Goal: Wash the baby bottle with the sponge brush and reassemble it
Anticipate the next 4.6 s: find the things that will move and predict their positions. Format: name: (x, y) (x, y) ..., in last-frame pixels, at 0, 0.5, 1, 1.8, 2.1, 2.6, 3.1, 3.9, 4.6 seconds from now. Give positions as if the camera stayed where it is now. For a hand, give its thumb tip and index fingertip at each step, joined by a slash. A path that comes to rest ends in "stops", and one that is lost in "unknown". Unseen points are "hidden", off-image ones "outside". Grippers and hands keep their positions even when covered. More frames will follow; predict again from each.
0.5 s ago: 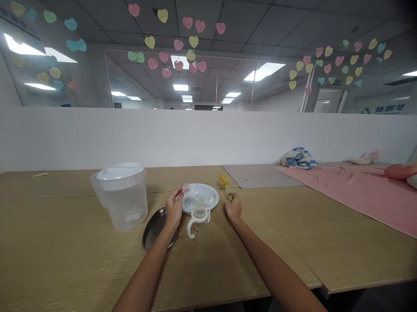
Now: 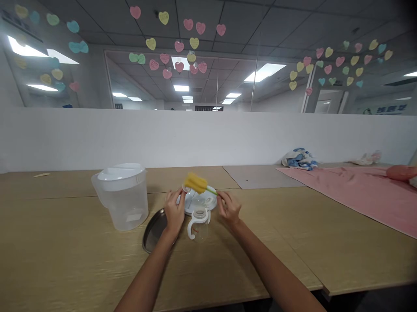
yellow sponge brush with green handle: (205, 186) (200, 196) (202, 196) (216, 185) (216, 185) (216, 185) (214, 186) stops
bottle straw with white weight and disc: (183, 192) (186, 194) (189, 198) (162, 191) (162, 200) (161, 215) (161, 232) stops
left hand: (184, 193)/(186, 191) (184, 197)/(189, 192) (188, 200)/(193, 194) (165, 192)/(165, 190) (165, 204)/(166, 207) (167, 211)/(165, 215) unknown
right hand: (219, 198)/(214, 193) (214, 200)/(210, 198) (221, 193)/(217, 191) (228, 189)/(225, 189) (228, 190)/(225, 189) (228, 189)/(224, 190) stops

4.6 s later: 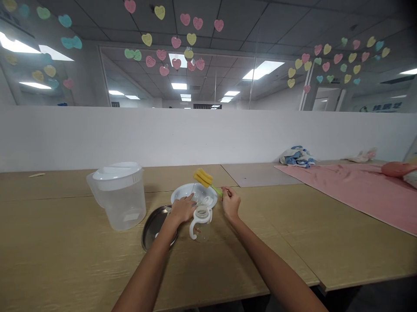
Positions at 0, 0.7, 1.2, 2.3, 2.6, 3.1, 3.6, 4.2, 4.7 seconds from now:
yellow sponge brush with green handle: (210, 185) (210, 184) (205, 189) (202, 192) (203, 191) (199, 198) (209, 184) (206, 184) (212, 179)
clear bottle cap: (196, 200) (196, 200) (180, 193) (175, 190) (174, 194) (180, 197) (157, 198) (159, 202) (159, 214)
left hand: (197, 206)/(198, 205) (197, 205)/(198, 200) (182, 196)/(183, 191) (180, 197)/(181, 192) (178, 198)/(177, 186) (186, 205)/(186, 191) (162, 192)/(157, 186) (166, 207)/(165, 194) (186, 205)/(188, 207)
right hand: (224, 188)/(221, 189) (224, 188)/(220, 189) (221, 190)/(218, 190) (217, 194)/(214, 196) (215, 194)/(214, 198) (214, 199)/(214, 199) (220, 191)/(219, 192) (219, 190)/(219, 193) (218, 190)/(216, 196)

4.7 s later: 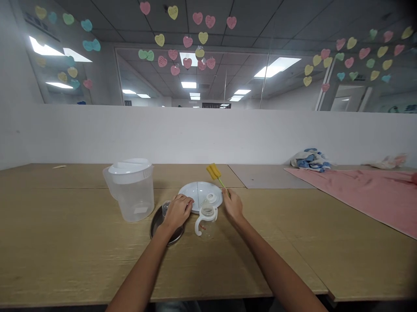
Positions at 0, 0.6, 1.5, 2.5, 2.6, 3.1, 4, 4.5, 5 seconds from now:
yellow sponge brush with green handle: (219, 179) (203, 188) (200, 189) (193, 194) (193, 192) (206, 181) (208, 191) stops
clear silicone nipple: (205, 203) (205, 203) (205, 203) (205, 203) (205, 203) (197, 195) (186, 189) stops
left hand: (192, 202)/(194, 205) (191, 205)/(197, 206) (192, 205)/(197, 206) (192, 205)/(197, 207) (192, 205)/(197, 206) (196, 200)/(197, 193) (184, 191)/(187, 194) (182, 191)/(186, 202) (185, 191)/(186, 196)
right hand: (225, 190)/(222, 196) (215, 195)/(216, 195) (211, 196)/(214, 193) (206, 199)/(208, 196) (206, 197)/(209, 195) (204, 193)/(206, 195) (216, 195)/(221, 202) stops

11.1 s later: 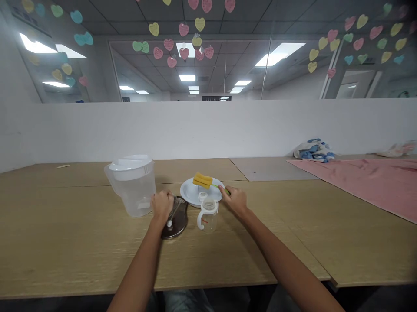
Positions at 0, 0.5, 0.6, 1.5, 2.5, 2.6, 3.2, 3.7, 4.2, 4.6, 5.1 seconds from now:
yellow sponge brush with green handle: (211, 184) (215, 182) (215, 183) (213, 195) (213, 189) (214, 189) (219, 189) (218, 189) (219, 186) (222, 179) (211, 186)
clear baby bottle with white handles: (209, 215) (209, 215) (209, 215) (209, 215) (209, 215) (209, 215) (209, 215) (209, 215) (212, 214) (202, 199) (180, 188)
white screw collar ring: (203, 197) (203, 197) (203, 197) (200, 199) (197, 190) (199, 189) (168, 199) (168, 212) stops
left hand: (168, 194)/(171, 198) (180, 193)/(182, 198) (183, 194)/(186, 198) (198, 199)/(201, 197) (199, 196)/(195, 185) (200, 196)/(195, 182) (169, 201)/(169, 193) (168, 211)/(172, 204) (215, 219)/(210, 201) (207, 205)/(199, 189) (186, 192)/(181, 179)
right hand: (220, 187)/(226, 196) (230, 187)/(227, 187) (229, 187)/(225, 186) (230, 189)/(225, 192) (230, 187)/(226, 191) (230, 186)/(226, 191) (233, 187)/(232, 193) (233, 187)/(231, 193) (234, 186)/(231, 192) (235, 184)/(233, 189) (220, 186)/(225, 192)

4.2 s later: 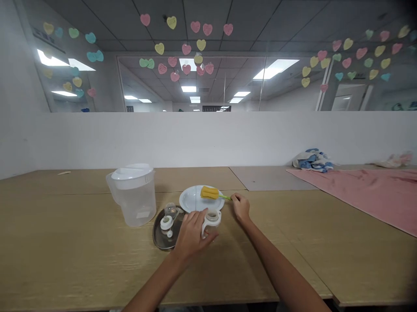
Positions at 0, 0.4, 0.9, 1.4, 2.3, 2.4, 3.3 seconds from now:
yellow sponge brush with green handle: (218, 195) (221, 188) (210, 195) (203, 200) (201, 196) (205, 195) (224, 196)
clear baby bottle with white handles: (211, 224) (201, 209) (179, 197) (181, 199) (177, 197) (174, 196) (207, 225)
left hand: (213, 230)/(208, 211) (206, 215)/(198, 198) (185, 202)/(181, 188) (185, 205)/(195, 194) (183, 202)/(192, 192) (179, 201)/(188, 191) (214, 233)/(213, 214)
right hand: (233, 196)/(230, 201) (234, 194)/(232, 199) (219, 196)/(224, 202) (215, 199)/(221, 201) (218, 197)/(221, 200) (222, 195)/(224, 198) (231, 203)/(231, 204)

